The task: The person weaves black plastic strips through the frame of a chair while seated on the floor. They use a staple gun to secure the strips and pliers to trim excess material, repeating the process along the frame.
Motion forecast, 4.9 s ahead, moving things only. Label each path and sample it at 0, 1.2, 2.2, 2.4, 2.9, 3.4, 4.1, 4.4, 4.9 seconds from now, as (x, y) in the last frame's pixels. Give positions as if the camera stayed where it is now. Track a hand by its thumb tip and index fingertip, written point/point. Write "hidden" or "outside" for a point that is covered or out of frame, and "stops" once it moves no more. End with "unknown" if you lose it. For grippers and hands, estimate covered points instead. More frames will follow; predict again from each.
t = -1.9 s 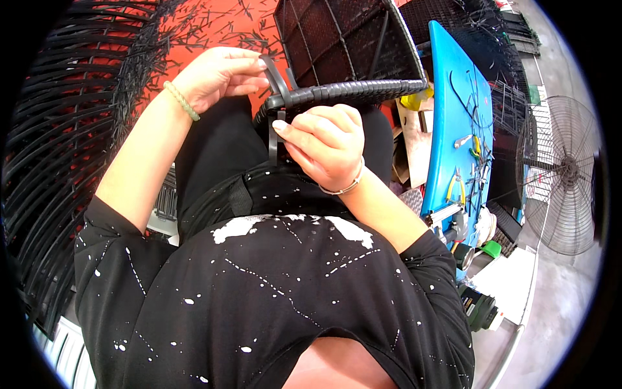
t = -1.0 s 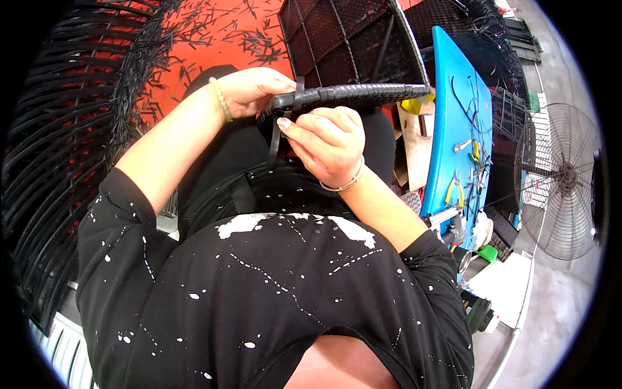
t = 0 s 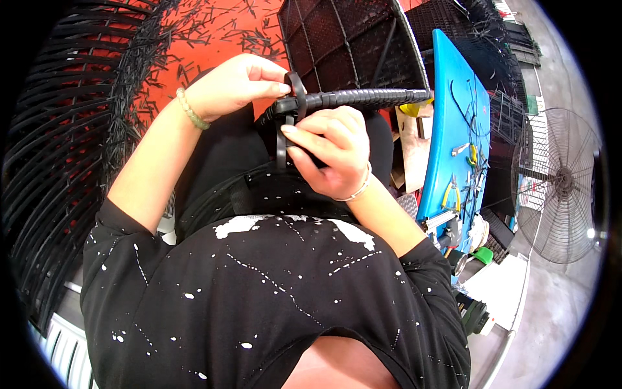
black woven chair frame: (350, 72) (351, 58) (354, 51) (355, 57) (375, 59) (384, 71) (386, 92) (387, 95) (384, 103)
black plastic strip: (296, 88) (299, 85) (300, 80) (300, 122) (303, 111) (261, 121) (253, 102) (248, 119) (249, 122)
left hand: (286, 92)/(299, 92) (291, 93)/(302, 97) (289, 92)/(305, 92) (279, 92)/(293, 82) (283, 123)/(300, 108) (268, 120)/(285, 106) (279, 111)/(262, 111) (281, 110)/(263, 121) (284, 113)/(265, 129)
right hand: (295, 144)/(291, 132) (304, 123)/(307, 118) (301, 113)/(307, 111) (317, 133)/(322, 124) (317, 124)/(324, 106) (292, 116)/(289, 96) (283, 115)/(279, 93) (286, 117)/(280, 95) (290, 122)/(285, 100)

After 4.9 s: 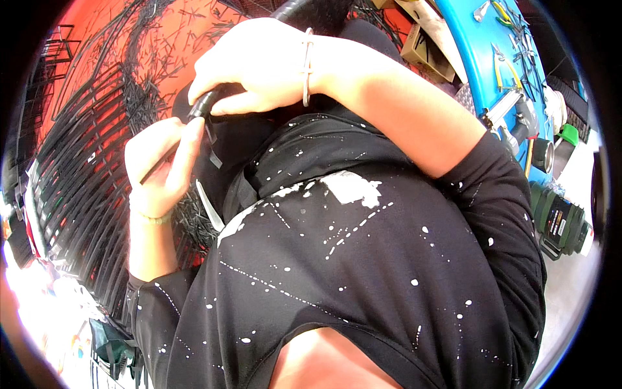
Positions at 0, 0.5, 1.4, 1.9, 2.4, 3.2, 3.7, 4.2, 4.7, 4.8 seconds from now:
black woven chair frame: (306, 12) (245, 98) (261, 76) (257, 100) outside outside outside outside stops
black plastic strip: (170, 153) (168, 159) (176, 122) (193, 106) (223, 73) (262, 50) (259, 49) (258, 51) stops
left hand: (193, 119)/(192, 143) (206, 129)/(201, 167) (183, 108)/(185, 144) (201, 97)/(214, 110) (234, 59)/(239, 90) (290, 37)/(277, 76) (291, 36)/(283, 74) (287, 38)/(278, 76) (283, 43)/(275, 77) (282, 44)/(274, 77)
right hand: (220, 112)/(203, 98) (257, 120)/(242, 98) (232, 40)/(246, 29) (231, 67)/(233, 64) (289, 65)/(304, 57) (313, 59)/(338, 78) (307, 35)/(325, 55) (300, 24)/(324, 43) (273, 35)/(300, 40) (272, 42)/(294, 41)

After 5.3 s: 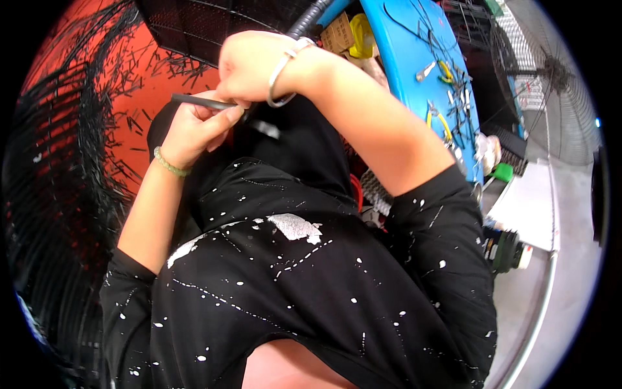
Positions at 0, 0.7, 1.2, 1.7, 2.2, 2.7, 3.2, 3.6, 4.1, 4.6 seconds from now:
black woven chair frame: (248, 19) (236, 12) (231, 5) (227, 100) (201, 96) (208, 82) (207, 64) (201, 68) (195, 74) (192, 23)
black plastic strip: (204, 102) (175, 107) (168, 108) (151, 112) (115, 124) (121, 112) (123, 108) (122, 110) (128, 118) (148, 108)
left hand: (237, 110)/(241, 112) (212, 102)/(202, 132) (198, 87)/(210, 103) (182, 94)/(188, 132) (151, 102)/(167, 122) (163, 94)/(170, 94) (153, 91)/(175, 102) (148, 89)/(175, 101) (153, 98)/(179, 107) (172, 90)/(190, 115)
right hand: (220, 94)/(244, 92) (202, 111)/(200, 109) (184, 88)/(185, 88) (217, 58)/(241, 63) (181, 56)/(196, 52) (197, 38)/(212, 36) (223, 85)/(227, 31) (208, 100)/(206, 37) (199, 104)/(194, 53) (201, 113)/(184, 88)

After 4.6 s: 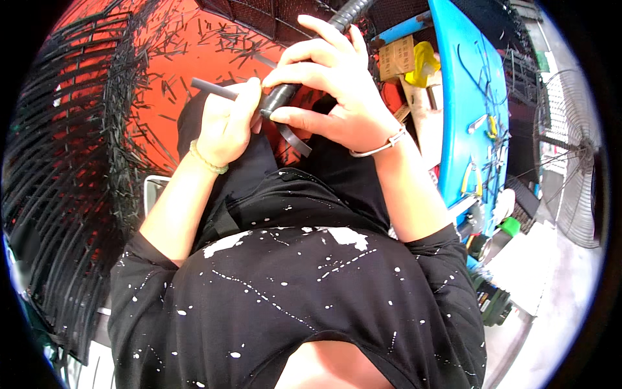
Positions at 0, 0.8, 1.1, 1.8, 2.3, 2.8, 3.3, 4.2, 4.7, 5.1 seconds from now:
black woven chair frame: (296, 19) (313, 67) (316, 63) (308, 40) (303, 37) (301, 47) (303, 59) (317, 43) (327, 30) (322, 30)
black plastic strip: (220, 91) (260, 145) (279, 133) (293, 106) (298, 100) (297, 120) (317, 126) (303, 101) hidden hidden
left hand: (254, 81)/(264, 113) (292, 143)/(281, 164) (299, 126)/(283, 165) (312, 115)/(266, 154) (309, 111)/(282, 151) (293, 99)/(266, 141) (319, 108)/(291, 149) (313, 94)/(290, 133) (275, 76)/(267, 101) (298, 75)/(294, 101)
right hand: (282, 117)/(273, 87) (307, 167)/(308, 142) (324, 163)/(326, 154) (309, 91)/(331, 108) (312, 90)/(327, 107) (315, 91)/(328, 112) (327, 83)/(334, 106) (432, 147)/(431, 138) (460, 228)/(453, 240) (460, 208)/(455, 208)

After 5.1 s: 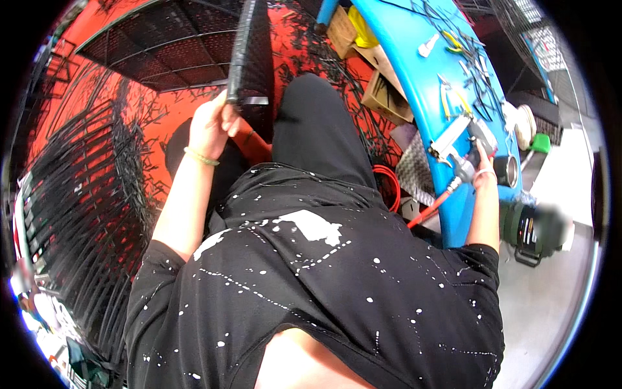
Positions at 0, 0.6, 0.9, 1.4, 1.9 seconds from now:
gray and red pneumatic staple gun: (466, 142) (468, 106) (401, 46) (315, 91) (315, 96)
right hand: (476, 141)/(473, 144) (474, 124)/(472, 119) (396, 99)/(397, 81) (344, 125)/(332, 104) (339, 126)/(327, 107)

